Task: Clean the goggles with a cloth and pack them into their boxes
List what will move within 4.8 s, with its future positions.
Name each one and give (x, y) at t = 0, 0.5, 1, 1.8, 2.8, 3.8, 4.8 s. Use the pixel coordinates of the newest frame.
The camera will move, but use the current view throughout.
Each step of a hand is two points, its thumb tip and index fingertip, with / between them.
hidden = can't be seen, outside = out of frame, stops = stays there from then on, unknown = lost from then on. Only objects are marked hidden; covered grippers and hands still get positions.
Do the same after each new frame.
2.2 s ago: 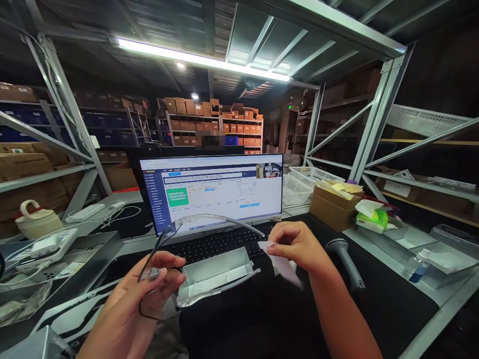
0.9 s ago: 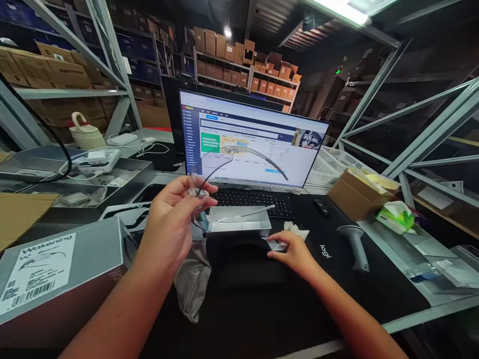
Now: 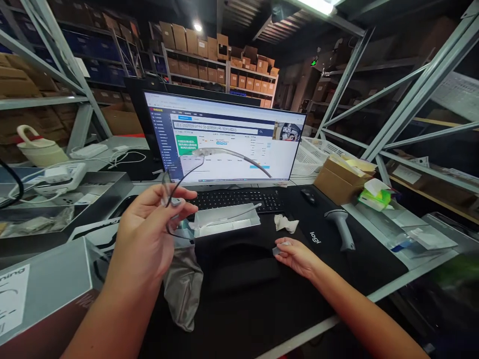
clear goggles: (191, 194) (190, 196) (187, 196) (183, 195) (206, 198) (217, 208) (235, 222)
small white wipe: (277, 251) (261, 235) (272, 241) (265, 204) (283, 188) (288, 210) hidden
left hand: (188, 199)/(184, 192) (187, 199)/(183, 194) (182, 198)/(179, 192) (178, 193)/(174, 189) (201, 199)/(198, 196) (214, 207)/(210, 201) (223, 223)/(231, 200)
right hand: (277, 243)/(280, 240) (253, 236)/(249, 224) (268, 250)/(274, 243) (267, 190)/(265, 190) (282, 193)/(281, 203) (284, 196)/(277, 201) (263, 220)/(258, 187)

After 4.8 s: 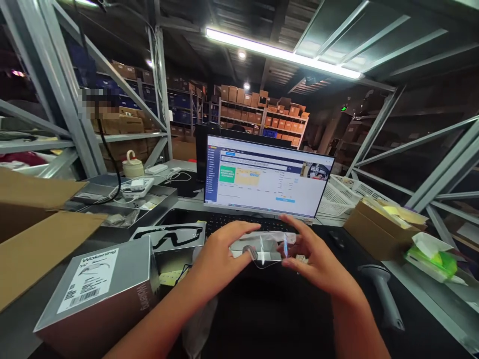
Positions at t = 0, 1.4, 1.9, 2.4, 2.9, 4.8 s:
clear goggles: (262, 249) (266, 251) (286, 233) (287, 233) (309, 211) outside
grey drawstring pouch: (199, 327) (199, 327) (199, 327) (204, 306) (254, 274) (238, 327)
left hand: (251, 247)/(261, 227) (253, 250)/(262, 232) (233, 254)/(239, 226) (196, 274)/(195, 269) (226, 285)/(232, 277) (221, 356)/outside
right hand: (288, 253)/(286, 220) (295, 253)/(291, 227) (311, 234)/(309, 230) (312, 231)/(309, 228) (343, 222)/(340, 218) outside

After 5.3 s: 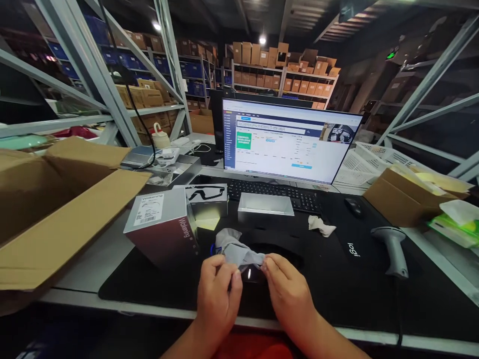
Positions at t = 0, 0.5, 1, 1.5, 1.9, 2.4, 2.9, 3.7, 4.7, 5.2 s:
grey drawstring pouch: (238, 251) (232, 254) (230, 266) (229, 261) (264, 233) (266, 236) (274, 238) (279, 230) (311, 226) (263, 266)
black zippered case: (271, 251) (271, 251) (271, 251) (271, 251) (271, 251) (271, 251) (271, 251) (271, 251) (269, 267) (266, 270)
left hand: (231, 270)/(236, 272) (224, 269)/(230, 276) (218, 289)/(218, 277) (245, 291)/(258, 290) (252, 272)/(252, 256) (268, 264)/(269, 268) (254, 277)/(259, 282) (258, 215)/(255, 224) (257, 280)/(270, 282) (254, 281)/(265, 280)
right hand: (271, 267)/(260, 262) (263, 259)/(254, 257) (254, 273)/(245, 277) (262, 266)/(249, 270) (288, 240)/(276, 230) (288, 253)/(281, 251) (316, 252)/(307, 247) (336, 213)/(332, 208) (317, 241)/(318, 195) (280, 273)/(252, 254)

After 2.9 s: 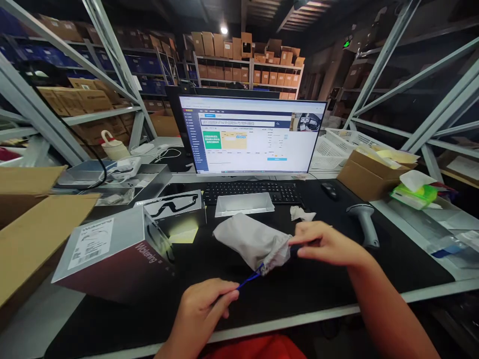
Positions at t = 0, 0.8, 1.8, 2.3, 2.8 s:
grey drawstring pouch: (253, 242) (257, 232) (286, 225) (248, 272) (251, 262)
black zippered case: (251, 267) (251, 267) (251, 274) (247, 278) (243, 274)
left hand: (236, 290)/(242, 293) (235, 220)/(234, 230) (241, 290)/(255, 288) (238, 292)/(250, 287) (229, 296)/(236, 271)
right hand: (296, 248)/(287, 243) (311, 204)/(308, 198) (292, 240)/(290, 191) (266, 275)/(234, 262) (260, 273)/(247, 250)

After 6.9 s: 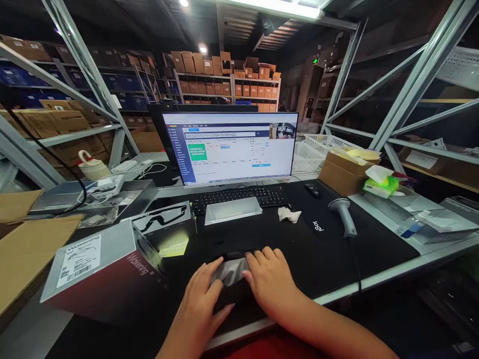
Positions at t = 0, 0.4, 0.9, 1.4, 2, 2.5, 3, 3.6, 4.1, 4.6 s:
black zippered case: (238, 279) (244, 274) (242, 271) (249, 270) (227, 244) (253, 244) (251, 244) (264, 267) (303, 237) (328, 244)
white inner box tray: (233, 212) (233, 212) (233, 212) (233, 212) (233, 212) (233, 212) (233, 212) (233, 212) (234, 210) (255, 255)
left hand: (222, 298)/(221, 293) (233, 283)/(234, 238) (234, 281)/(233, 249) (237, 287)/(243, 254) (234, 285)/(207, 239) (245, 269)/(236, 228) (252, 263)/(228, 236) (237, 286)/(249, 243) (225, 226)/(223, 215) (241, 280)/(243, 288)
right hand: (245, 272)/(246, 257) (265, 289)/(256, 272) (273, 275)/(270, 261) (272, 259)/(284, 275) (243, 261)/(233, 281) (284, 210)/(283, 233) (272, 271)/(280, 291) (284, 213)/(279, 221) (322, 228)/(330, 208) (349, 241)/(355, 219)

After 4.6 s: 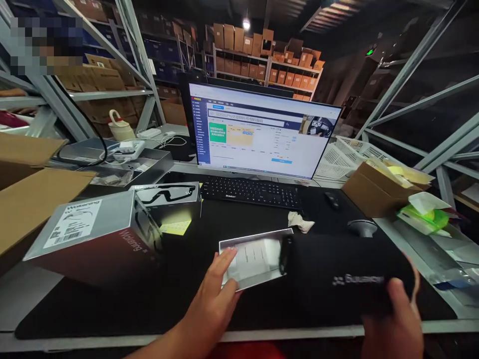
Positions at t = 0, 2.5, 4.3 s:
black zippered case: (346, 277) (261, 262) hidden
silver printed box lid: (97, 239) (153, 237) (239, 264)
left hand: (233, 285)/(235, 295) (116, 234)/(133, 223) (230, 281)/(242, 260)
right hand: (377, 284)/(389, 256) (282, 296)/(303, 243) (249, 300)/(274, 287)

